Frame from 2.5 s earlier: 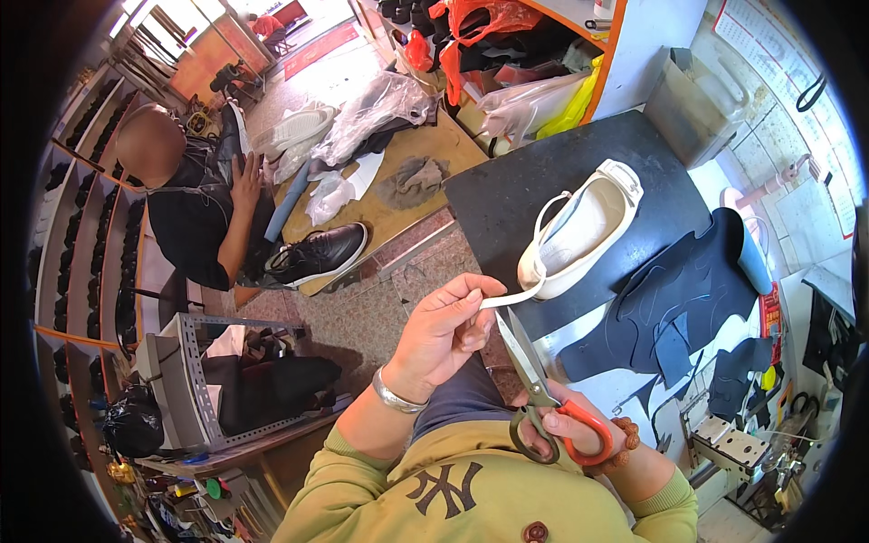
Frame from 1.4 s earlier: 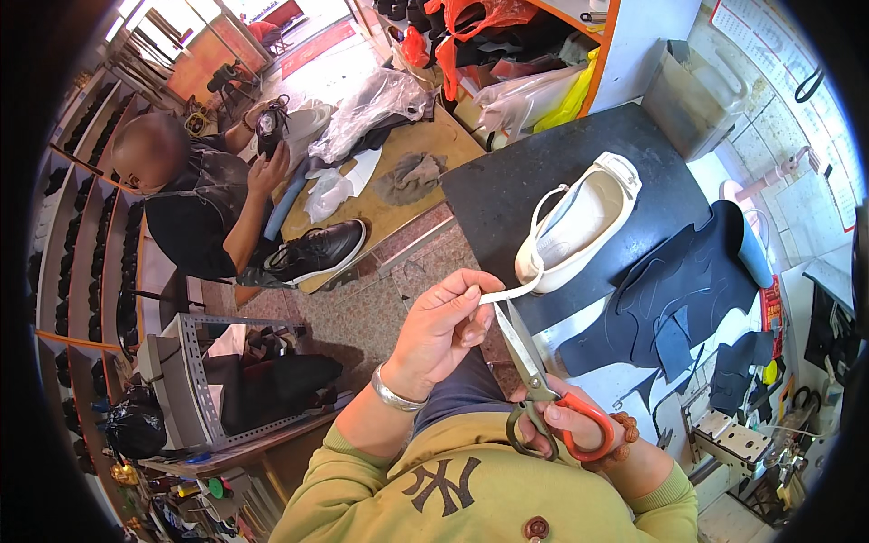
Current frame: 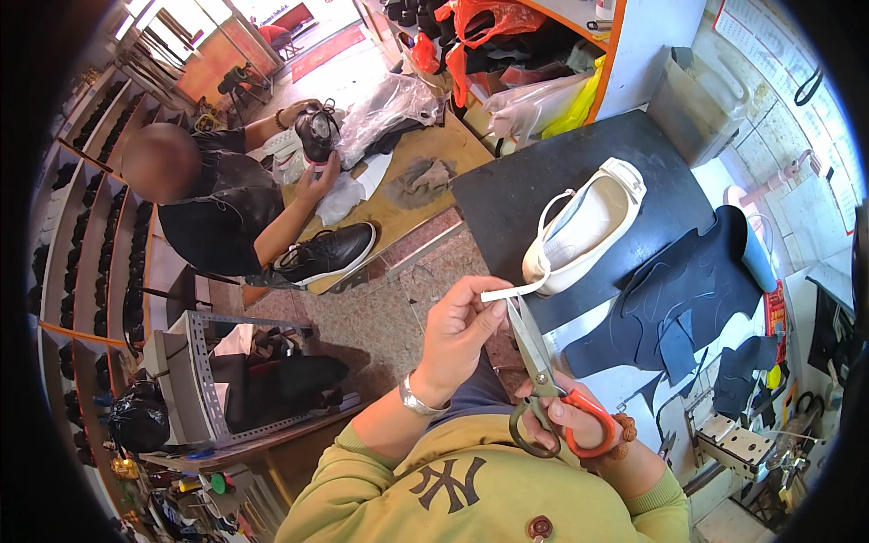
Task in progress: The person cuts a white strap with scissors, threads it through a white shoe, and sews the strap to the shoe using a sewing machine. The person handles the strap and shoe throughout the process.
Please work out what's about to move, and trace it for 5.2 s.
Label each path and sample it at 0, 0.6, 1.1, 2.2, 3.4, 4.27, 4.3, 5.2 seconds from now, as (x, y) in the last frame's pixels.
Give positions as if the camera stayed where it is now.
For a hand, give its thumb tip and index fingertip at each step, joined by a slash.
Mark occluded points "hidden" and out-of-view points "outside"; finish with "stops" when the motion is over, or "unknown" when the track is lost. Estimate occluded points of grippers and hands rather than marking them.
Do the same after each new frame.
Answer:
left hand: (501, 300)/(504, 284) (501, 296)/(506, 281) (501, 298)/(503, 282) (509, 293)/(510, 275) (510, 284)/(513, 281) (504, 291)/(509, 289) stops
right hand: (550, 405)/(521, 394) (561, 399)/(521, 396) (563, 398)/(520, 397) (559, 402)/(526, 393) (555, 400)/(521, 382) (546, 406)/(513, 391) (546, 406)/(513, 391) (520, 405)/(511, 378)

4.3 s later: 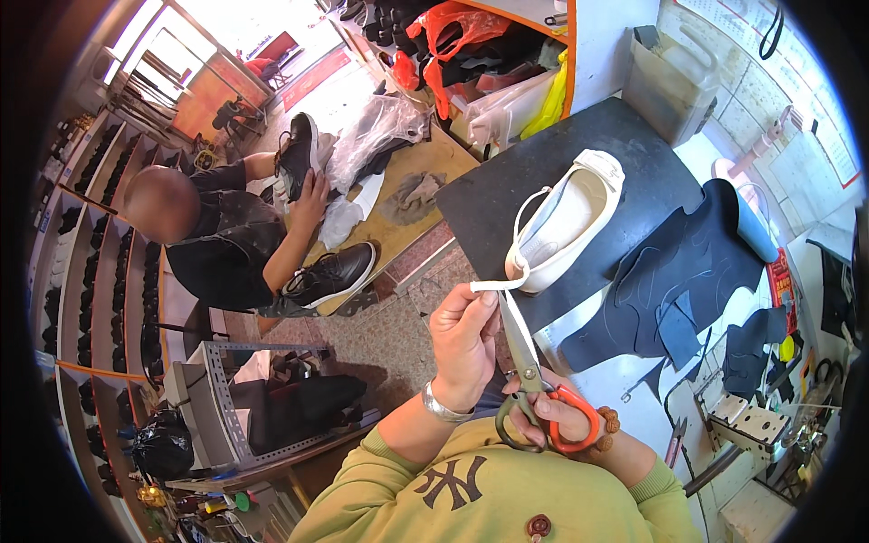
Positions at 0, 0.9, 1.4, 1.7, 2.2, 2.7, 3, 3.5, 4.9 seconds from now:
large scissors with red and grey handles: (532, 381) (528, 381) (535, 382) (536, 380) (537, 378) (536, 381) (539, 381) (546, 378) (638, 216)
left hand: (485, 293)/(489, 291) (481, 296)/(481, 289) (493, 298)/(487, 292) (492, 299)/(490, 296) (493, 292)/(492, 292) (492, 303)/(495, 298) (499, 309)/(497, 300) (509, 305)/(505, 298) (528, 271)/(521, 271)
right hand: (537, 401)/(506, 389) (514, 402)/(505, 377) (539, 404)/(514, 390) (536, 402)/(512, 384) (538, 400)/(516, 384) (527, 408)/(517, 381) (525, 409)/(519, 379) (528, 404)/(524, 374) (638, 228)/(648, 224)

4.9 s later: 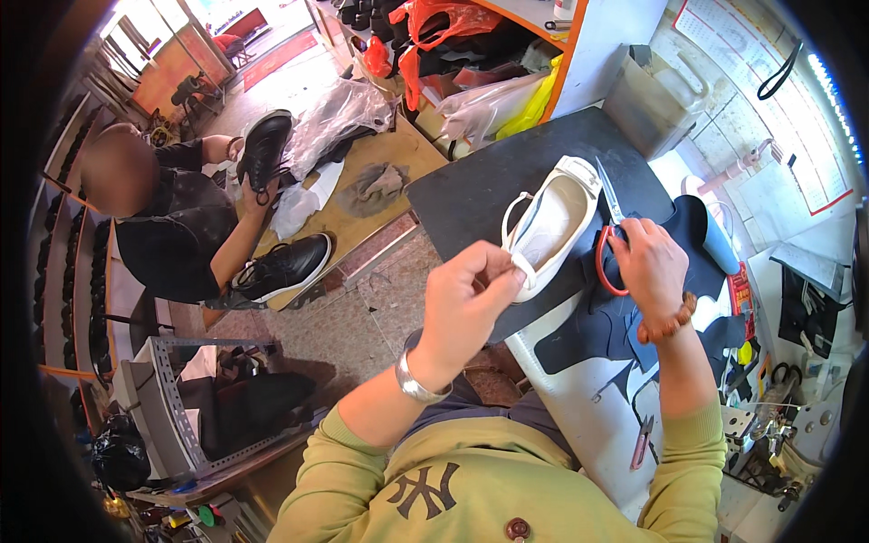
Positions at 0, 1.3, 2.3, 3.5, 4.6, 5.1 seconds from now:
large scissors with red and grey handles: (618, 225) (619, 226) (619, 226) (616, 226) (521, 402) (523, 402)
left hand: (517, 276)/(510, 275) (533, 265)/(529, 260) (522, 287)/(516, 286) (484, 332)/(500, 319) (466, 322)/(461, 309) (461, 301)/(463, 299)
right hand: (617, 237)/(626, 234) (559, 256)/(546, 252) (538, 293)/(543, 278) (628, 258)/(638, 230) (504, 425)/(497, 394) (508, 418)/(495, 394)

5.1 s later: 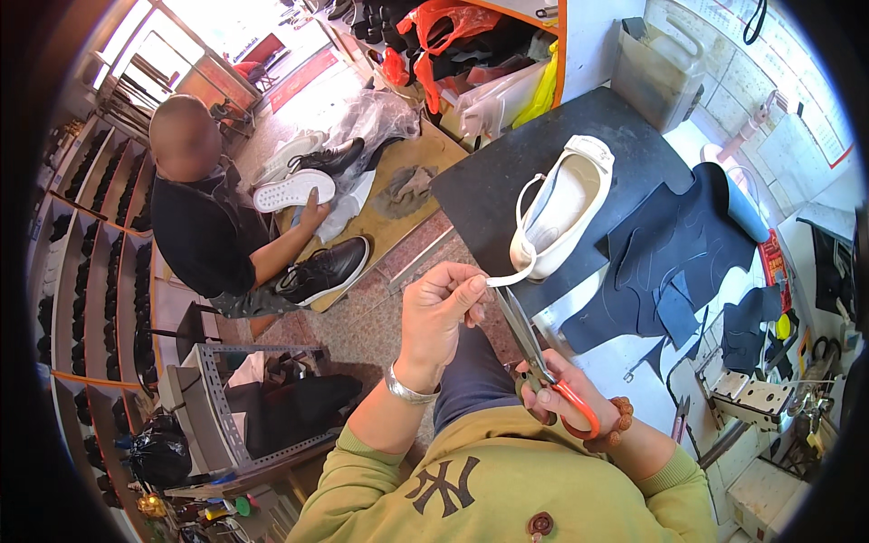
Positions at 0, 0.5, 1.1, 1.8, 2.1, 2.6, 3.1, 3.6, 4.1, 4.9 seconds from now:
white flat shoe with strap: (563, 209) (564, 209) (564, 208) (562, 205) (566, 205) (560, 208) (559, 202) (563, 200) (572, 208) (582, 197)
large scissors with red and grey handles: (543, 373) (541, 369) (538, 365) (539, 362) (550, 368) (631, 193) stops
left hand: (477, 277)/(481, 275) (495, 304)/(487, 294) (494, 306)/(487, 293) (489, 302)/(484, 286) (492, 304)/(486, 292) (510, 323)/(504, 306) (493, 310)/(482, 290) (502, 295)/(488, 279) (557, 311)/(556, 302) (585, 294)/(583, 278)
right hand: (532, 394)/(521, 371) (527, 391)/(521, 365) (520, 389)/(520, 360) (517, 386)/(524, 352) (547, 367)/(548, 345) (638, 208)/(645, 180) (519, 304)/(516, 295) (520, 290)/(518, 281) (571, 327)/(579, 316) (594, 293)/(597, 291)

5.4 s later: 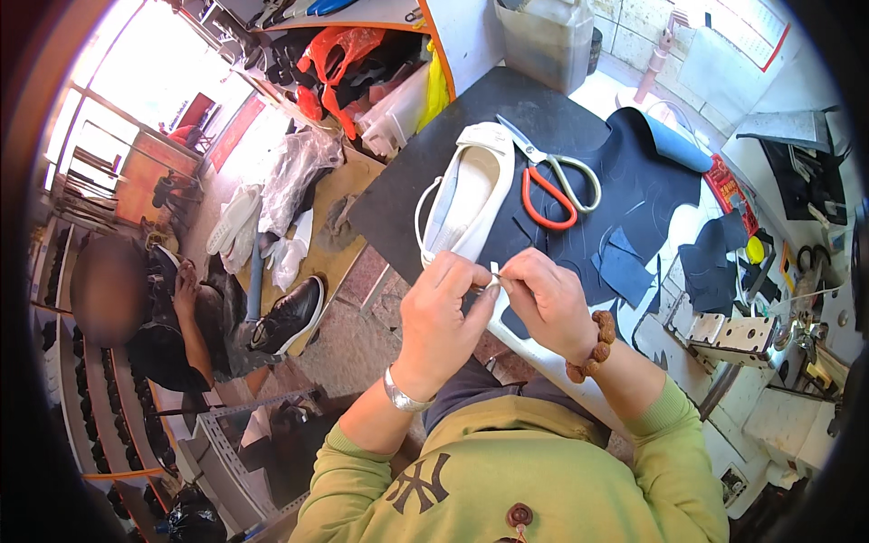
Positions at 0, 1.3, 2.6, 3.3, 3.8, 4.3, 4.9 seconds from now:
white flat shoe with strap: (470, 194) (485, 210) (463, 199) stops
small metal buckle: hidden (592, 347) (505, 296) (488, 277) (495, 267) (492, 272) (490, 276)
right hand: (505, 281)/(509, 276) (595, 362)/(595, 353) (526, 291)/(521, 281) (503, 278)/(500, 268) (509, 274)/(511, 266) (504, 281)/(514, 274) (506, 285)/(512, 278)

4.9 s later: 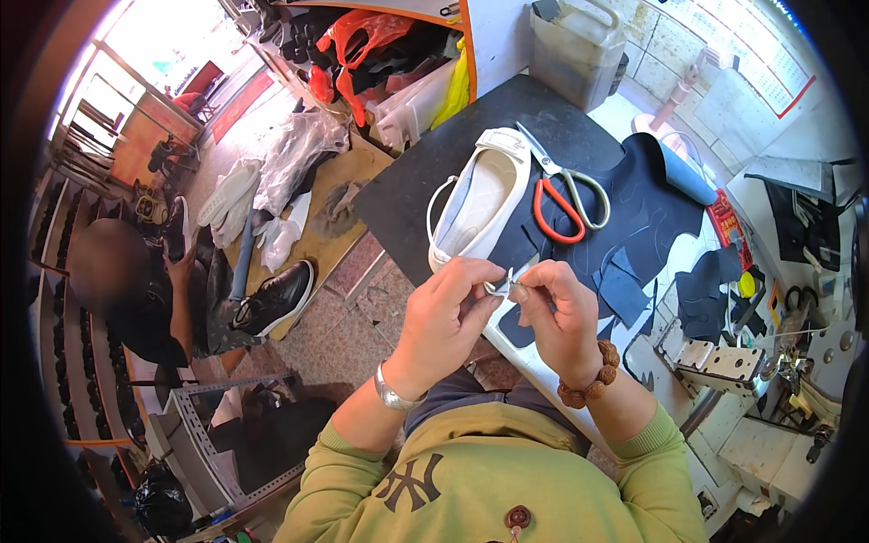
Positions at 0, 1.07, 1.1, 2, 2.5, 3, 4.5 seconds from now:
white flat shoe with strap: (482, 198) (480, 189) (480, 189) (477, 206) (503, 203) (496, 205) (480, 208)
left hand: (497, 299)/(496, 277) (489, 277)/(484, 271) (488, 280)/(483, 274) (477, 304)/(470, 305) (457, 295)/(470, 298) (435, 298)/(432, 280) (487, 324)/(492, 310)
right hand: (515, 292)/(523, 286) (517, 273)/(519, 273) (517, 273)/(519, 273) (515, 299)/(527, 279) (483, 344)/(481, 326) (715, 399)/(721, 393) (551, 316)/(546, 315)

